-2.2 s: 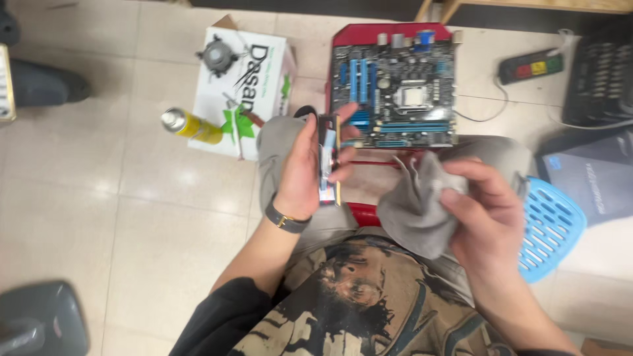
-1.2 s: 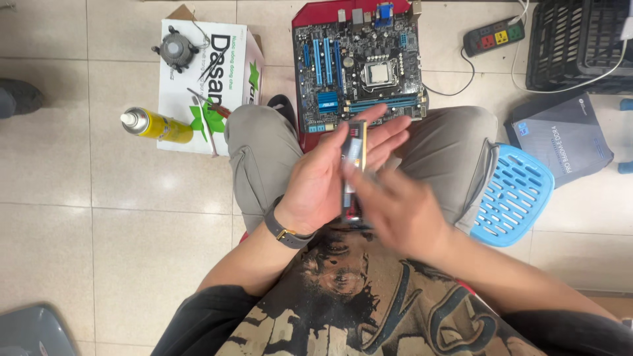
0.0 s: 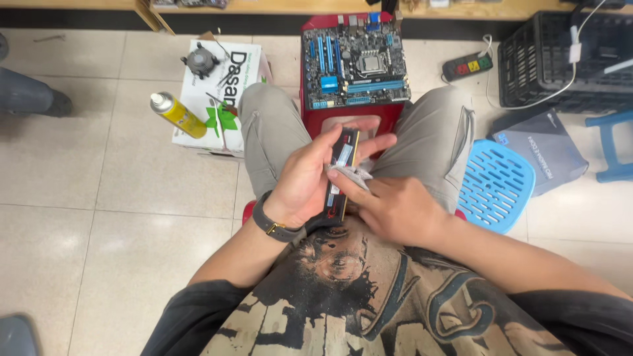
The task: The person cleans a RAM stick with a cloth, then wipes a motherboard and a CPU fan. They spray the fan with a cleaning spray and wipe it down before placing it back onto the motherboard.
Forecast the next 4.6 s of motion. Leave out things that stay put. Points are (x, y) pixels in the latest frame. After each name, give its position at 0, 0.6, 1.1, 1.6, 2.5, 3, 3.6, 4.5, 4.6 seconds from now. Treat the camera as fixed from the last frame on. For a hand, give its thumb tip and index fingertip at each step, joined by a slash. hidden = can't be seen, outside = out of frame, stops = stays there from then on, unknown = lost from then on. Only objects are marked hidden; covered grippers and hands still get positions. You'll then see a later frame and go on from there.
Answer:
black and red RAM stick: (341, 172) (343, 198) (348, 236) (353, 241) (341, 173) (341, 175) (338, 180) (370, 130) (372, 133)
grey cloth: (354, 176) (366, 167) (367, 192) (371, 216) (371, 191) (373, 186) (369, 197) (395, 190) (396, 191)
left hand: (340, 127)/(374, 124) (338, 139)/(383, 144) (360, 224)/(382, 183) (365, 238)/(391, 192) (332, 138)/(360, 101) (334, 141)/(363, 101) (331, 145)/(362, 111) (387, 86)/(358, 115) (393, 87)/(366, 115)
right hand: (346, 214)/(336, 176) (384, 186)/(352, 159) (379, 223)/(349, 195) (388, 239)/(351, 223) (383, 208)/(344, 190) (377, 203)/(343, 182) (361, 223)/(331, 227) (406, 193)/(409, 140) (408, 193)/(411, 139)

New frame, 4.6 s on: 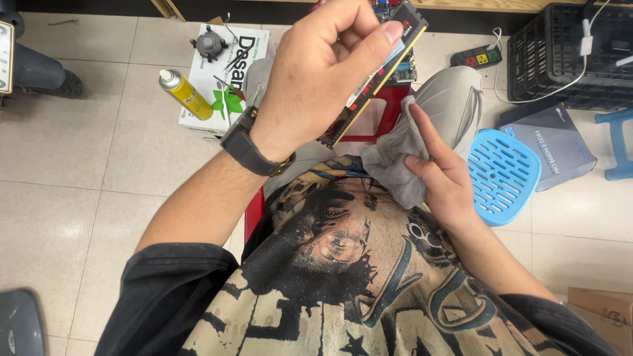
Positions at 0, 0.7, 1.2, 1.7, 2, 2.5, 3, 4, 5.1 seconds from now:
black and red RAM stick: (374, 79) (380, 104) (373, 71) (377, 92) (383, 102) (384, 112) (385, 111) (399, 118) (378, 135)
grey cloth: (398, 161) (426, 137) (445, 129) (377, 154) (384, 159) (377, 164) (371, 176) (422, 125) (390, 154)
left hand: (396, 29)/(368, 60) (426, 63)/(387, 82) (430, 32)/(390, 45) (420, 43)/(381, 66) (432, 53)/(391, 76) (435, 68)/(395, 88) (429, 65)/(392, 91) (408, 142)/(431, 92) (354, 118)/(410, 121)
right hand: (410, 163)/(415, 109) (446, 142)/(482, 73) (467, 134)/(531, 61) (412, 141)/(388, 103) (414, 146)/(397, 105) (412, 159)/(394, 119) (392, 167)/(364, 146) (415, 145)/(411, 104) (375, 183)/(350, 152)

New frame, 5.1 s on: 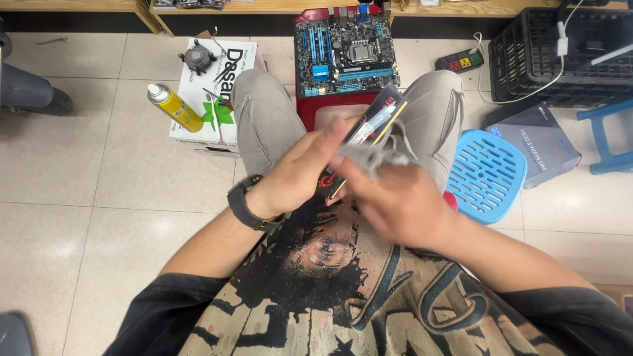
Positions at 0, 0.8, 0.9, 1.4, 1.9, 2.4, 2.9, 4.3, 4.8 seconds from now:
black and red RAM stick: (362, 140) (358, 129) (343, 124) (337, 134) (333, 134) (333, 194) (346, 209) (319, 126) (312, 136)
grey cloth: (376, 158) (389, 147) (395, 147) (371, 174) (359, 170) (358, 193) (406, 183) (335, 184) (335, 194)
left hand: (336, 125)/(393, 125) (357, 140)/(373, 124) (344, 126)/(360, 115) (326, 103)/(379, 112) (319, 94)/(355, 65) (333, 131)/(355, 123) (376, 220)/(378, 171) (278, 144)/(335, 88) (263, 181)/(339, 86)
right hand: (363, 187)/(336, 158) (389, 156)/(386, 109) (413, 148)/(437, 85) (381, 188)/(377, 130) (374, 162)/(353, 116) (362, 205)/(355, 159) (434, 157)/(421, 134) (327, 169)/(317, 136) (333, 187)/(320, 150)

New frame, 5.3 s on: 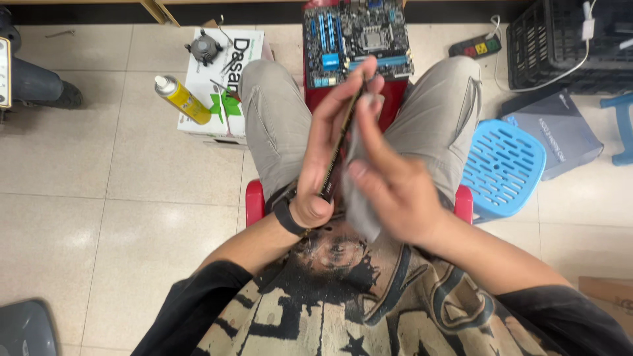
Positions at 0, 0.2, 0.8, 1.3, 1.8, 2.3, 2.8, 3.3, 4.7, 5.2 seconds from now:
black and red RAM stick: (343, 135) (338, 138) (340, 152) (335, 140) (336, 141) (350, 122) (331, 123) (352, 111) (359, 91) (363, 89)
grey cloth: (360, 188) (350, 198) (352, 201) (346, 199) (361, 185) (347, 196) (352, 182) (385, 143) (338, 172) (349, 164)
left hand: (318, 213)/(357, 84) (302, 211)/(356, 84) (279, 210)/(355, 89) (280, 198)/(345, 81) (296, 199)/(347, 81) (294, 159)/(368, 77) (272, 158)/(361, 78) (297, 143)/(377, 61) (303, 116)/(378, 52) (311, 127)/(381, 46)
right hand: (356, 170)/(368, 108) (345, 190)/(330, 152) (343, 216)/(325, 178) (344, 193)/(323, 154) (364, 150)/(366, 81) (326, 203)/(319, 154) (348, 163)/(341, 104) (397, 114)/(398, 75) (336, 172)/(322, 133) (357, 137)/(329, 92)

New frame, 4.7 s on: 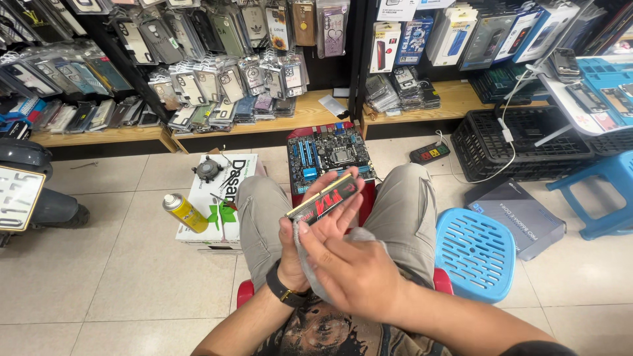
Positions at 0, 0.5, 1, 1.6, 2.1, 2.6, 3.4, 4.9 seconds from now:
black and red RAM stick: (323, 201) (326, 199) (318, 210) (322, 197) (339, 187) (356, 177) (341, 187) (337, 204)
grey cloth: (316, 262) (327, 256) (349, 236) (312, 263) (363, 247) (361, 234) (332, 257) (370, 239)
left hand: (285, 220)/(335, 175) (290, 227)/(337, 171) (281, 230)/(331, 168) (275, 222)/(336, 167) (367, 176)/(380, 159) (348, 196)/(362, 151) (316, 220)/(343, 156) (284, 214)/(324, 200)
right hand: (315, 262)/(301, 232) (332, 233)/(306, 202) (359, 209)/(348, 179) (317, 255)/(296, 224) (365, 217)/(357, 196) (378, 205)/(382, 175) (341, 239)/(332, 204) (388, 197)/(385, 206)

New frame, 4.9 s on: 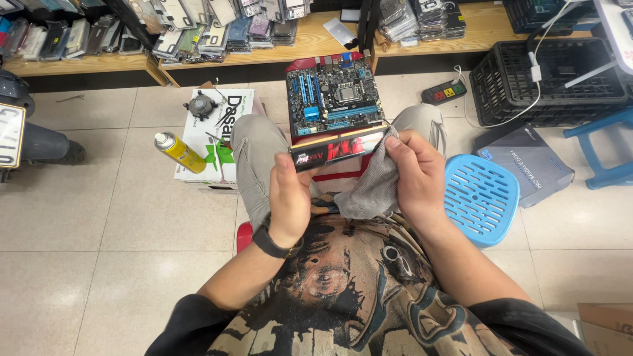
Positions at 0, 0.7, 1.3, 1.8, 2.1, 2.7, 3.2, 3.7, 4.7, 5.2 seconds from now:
black and red RAM stick: (338, 148) (340, 166) (358, 198) (364, 185) (360, 181) (331, 156) (337, 151) (327, 174) (329, 188) (324, 187)
grey cloth: (372, 186) (367, 192) (386, 193) (385, 159) (373, 166) (344, 216) (352, 210) (353, 211) (351, 176) (354, 183)
left hand: (278, 159)/(323, 143) (340, 162)/(353, 181) (373, 167)/(363, 186) (365, 153)/(359, 177) (357, 152)/(351, 176) (315, 135)/(320, 161) (325, 129)/(330, 154) (313, 120)/(316, 156) (352, 182)/(338, 200) (336, 176)/(345, 199)
right hand: (396, 140)/(391, 151) (404, 145)/(390, 171) (389, 144)/(391, 165) (389, 131)/(406, 120) (379, 133)/(383, 132) (347, 178)/(348, 182) (353, 158)/(353, 162) (339, 179)/(345, 180) (356, 179)/(359, 174) (344, 186)/(349, 174)

